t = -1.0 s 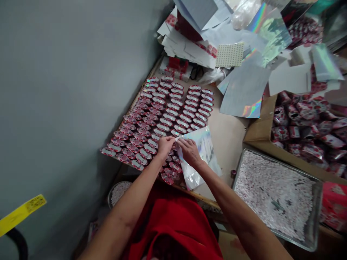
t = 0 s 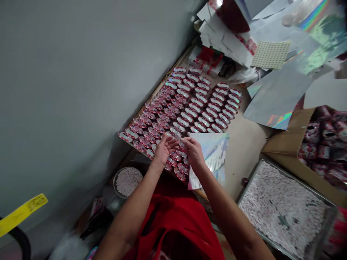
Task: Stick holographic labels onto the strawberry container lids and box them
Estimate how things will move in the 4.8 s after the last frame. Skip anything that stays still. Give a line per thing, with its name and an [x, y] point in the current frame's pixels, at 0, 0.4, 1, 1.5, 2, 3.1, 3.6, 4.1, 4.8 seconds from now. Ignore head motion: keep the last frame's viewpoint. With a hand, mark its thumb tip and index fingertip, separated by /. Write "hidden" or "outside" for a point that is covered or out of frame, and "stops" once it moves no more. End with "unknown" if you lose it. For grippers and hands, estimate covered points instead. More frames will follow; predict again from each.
small holographic label: [179, 141] [176, 140] [154, 160] [138, 147] [139, 147] [140, 149] [139, 146] stops
small holographic label: hidden hidden hidden hidden hidden hidden hidden [137, 154] [146, 144]
left hand: [163, 132]/[172, 138] [169, 135]/[170, 139] [148, 155]/[148, 158] [134, 142]/[135, 143] [135, 142]/[136, 144] [136, 142]/[130, 143] [130, 157]/[139, 160] [132, 153]/[133, 155] [142, 139]/[141, 140]
right hand: [182, 139]/[184, 142] [180, 142]/[183, 146] [159, 158]/[161, 162] [142, 150]/[143, 151] [143, 149]/[144, 151] [145, 148]/[149, 153] unknown

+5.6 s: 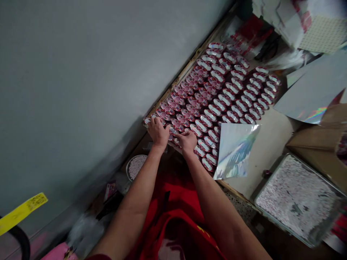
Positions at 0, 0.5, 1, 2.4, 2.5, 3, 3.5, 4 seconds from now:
small holographic label: hidden hidden hidden hidden hidden [255, 132] [225, 136] [178, 126]
left hand: [168, 125]/[164, 122] [177, 120]/[175, 119] [225, 126]/[227, 125] [228, 122]/[225, 125] [227, 123]/[225, 126] [226, 117]/[226, 126] [224, 131]/[215, 132] [173, 121]/[172, 121]
right hand: [177, 134]/[181, 137] [178, 135]/[184, 137] [238, 131]/[238, 122] [236, 130]/[231, 124] [236, 132]/[232, 130] [264, 137]/[256, 140] [235, 138]/[233, 141] [184, 128]/[183, 129]

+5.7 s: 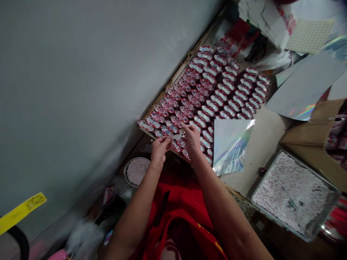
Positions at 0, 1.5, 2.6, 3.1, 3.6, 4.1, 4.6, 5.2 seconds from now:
holographic label sheet: [232, 145] [232, 145] [227, 148] [225, 147] [230, 145] stops
small holographic label: [177, 136] [187, 124] [178, 121] stops
small holographic label: hidden hidden hidden hidden [253, 134] [221, 133] [184, 119] [182, 117]
left hand: [174, 135]/[171, 137] [194, 115]/[193, 111] [225, 119]/[225, 121] [224, 119]/[223, 121] [226, 116]/[222, 120] [217, 129]/[211, 132] [180, 116]/[179, 118] [178, 113]/[176, 114]

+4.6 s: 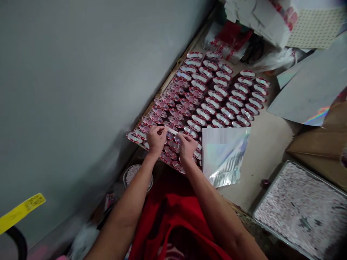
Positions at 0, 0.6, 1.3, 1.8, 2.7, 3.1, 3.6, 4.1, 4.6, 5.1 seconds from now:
small holographic label: hidden hidden hidden [170, 127] [176, 122] [177, 121] stops
left hand: [168, 128]/[167, 130] [166, 123]/[165, 125] [163, 131]/[165, 137] [167, 125]/[166, 126] [172, 118]/[170, 118] [175, 112]/[170, 110] [225, 131]/[223, 129] [220, 128]/[220, 129] [220, 129]/[219, 129] [221, 125]/[221, 127]
right hand: [180, 134]/[179, 135] [176, 130]/[175, 132] [175, 125]/[179, 132] [176, 127]/[184, 127] [182, 124]/[188, 122] [182, 123]/[186, 121] [237, 135]/[236, 129] [229, 141]/[225, 133] [228, 139]/[227, 139] [225, 135]/[223, 136]

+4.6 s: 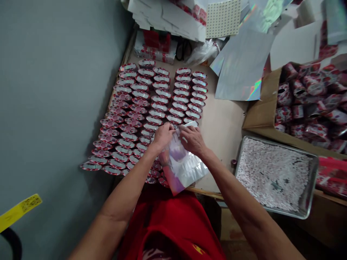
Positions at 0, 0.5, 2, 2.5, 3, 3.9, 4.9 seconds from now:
holographic label sheet: [182, 159] [179, 157] [182, 149] stops
small holographic label: hidden hidden [140, 144] [127, 130] [126, 131] hidden hidden
small holographic label: hidden hidden hidden hidden hidden [126, 132] [131, 123]
left hand: [173, 131]/[172, 131] [172, 127]/[174, 128] [134, 140]/[135, 142] [121, 126]/[121, 127] [120, 127]/[110, 124] [122, 129]/[123, 132] [125, 118]/[115, 115]
right hand: [181, 139]/[180, 139] [177, 136]/[176, 137] [146, 142]/[150, 145] [134, 130]/[136, 132] [134, 129]/[141, 128] [131, 129]/[141, 127] [139, 123]/[144, 117]

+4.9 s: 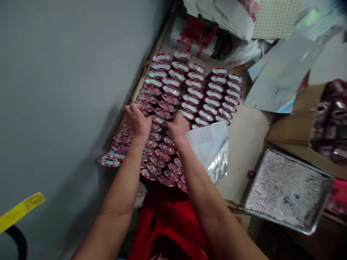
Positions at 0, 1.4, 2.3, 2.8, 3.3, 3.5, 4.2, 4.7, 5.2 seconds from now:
holographic label sheet: [208, 153] [206, 160] [205, 154] stops
small holographic label: hidden hidden [231, 140] [196, 137] [163, 115] [162, 113] [162, 113] [158, 119] hidden
small holographic label: hidden hidden hidden hidden hidden hidden hidden [170, 127] [168, 111]
left hand: [153, 114]/[143, 109] [206, 127]/[207, 128] [217, 128]/[209, 130] [190, 131]/[186, 134] [156, 109]/[155, 111] [158, 107]/[155, 111] [157, 107]/[146, 102] [166, 126]/[165, 126] [161, 108]/[160, 111]
right hand: [166, 121]/[172, 116] [220, 141]/[222, 143] [239, 137]/[234, 136] [201, 140]/[204, 141] [170, 116]/[169, 118] [171, 115]/[170, 117] [170, 116]/[172, 119] [168, 114]/[175, 118] [174, 109]/[184, 112]

